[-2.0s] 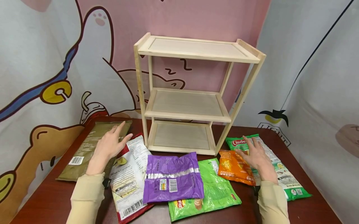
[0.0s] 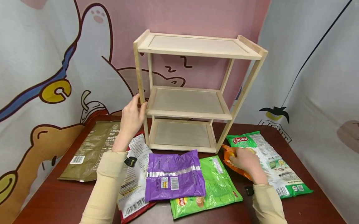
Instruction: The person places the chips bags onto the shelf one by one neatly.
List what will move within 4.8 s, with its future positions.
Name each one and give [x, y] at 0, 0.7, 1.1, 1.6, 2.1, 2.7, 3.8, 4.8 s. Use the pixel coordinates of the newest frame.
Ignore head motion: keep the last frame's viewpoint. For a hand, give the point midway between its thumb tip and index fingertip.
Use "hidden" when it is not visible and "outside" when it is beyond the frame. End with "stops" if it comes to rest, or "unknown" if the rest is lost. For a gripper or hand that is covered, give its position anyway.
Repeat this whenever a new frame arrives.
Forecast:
small orange chips bag: [233, 161] [239, 148] [240, 150] [241, 153] [238, 151] [238, 151] [254, 155] [264, 118]
right hand: [238, 159] [249, 146] [257, 148] [258, 145] [240, 152] [248, 157] [245, 150] [271, 126]

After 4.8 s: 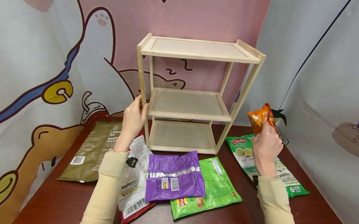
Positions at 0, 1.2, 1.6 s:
small orange chips bag: [262, 119] [260, 36] [213, 32]
right hand: [269, 127] [265, 47] [225, 37]

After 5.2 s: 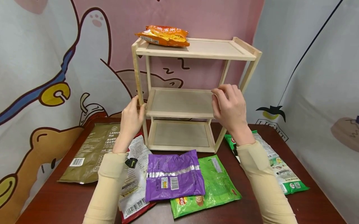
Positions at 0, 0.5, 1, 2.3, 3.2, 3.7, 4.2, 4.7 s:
purple chips bag: [174, 175] [174, 175] [174, 175] [179, 175] [183, 155] [184, 155] [185, 159] [188, 165]
right hand: [218, 91] [220, 121] [208, 138] [197, 156] [206, 143] [209, 145] [208, 153] [209, 167]

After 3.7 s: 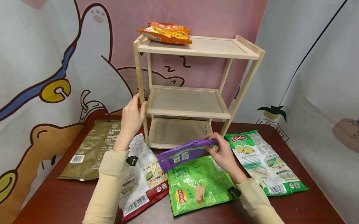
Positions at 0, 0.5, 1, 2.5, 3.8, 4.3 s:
purple chips bag: [185, 154] [186, 158] [188, 164] [191, 182] [194, 168] [198, 155]
right hand: [209, 145] [209, 152] [210, 167] [198, 183] [198, 169] [207, 152]

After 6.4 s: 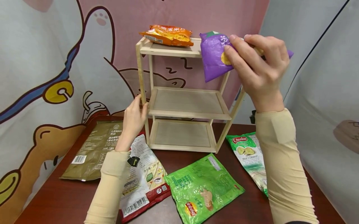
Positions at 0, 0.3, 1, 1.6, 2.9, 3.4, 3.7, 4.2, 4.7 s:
purple chips bag: [236, 55] [233, 52] [227, 52] [232, 48] [224, 44] stops
right hand: [236, 45] [233, 44] [228, 55] [227, 54] [217, 57] [231, 80] [239, 100] [246, 126] [240, 152]

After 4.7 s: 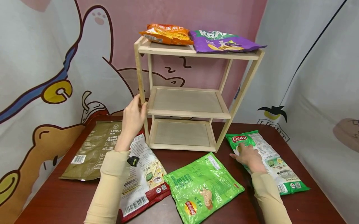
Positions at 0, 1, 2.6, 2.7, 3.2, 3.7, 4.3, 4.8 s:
green and white Chuba chips bag: [266, 162] [266, 161] [251, 134] [250, 133] [250, 139] [253, 144] [252, 146] hidden
right hand: [240, 151] [247, 147] [270, 120] [271, 119] [269, 127] [265, 137] [268, 133] unknown

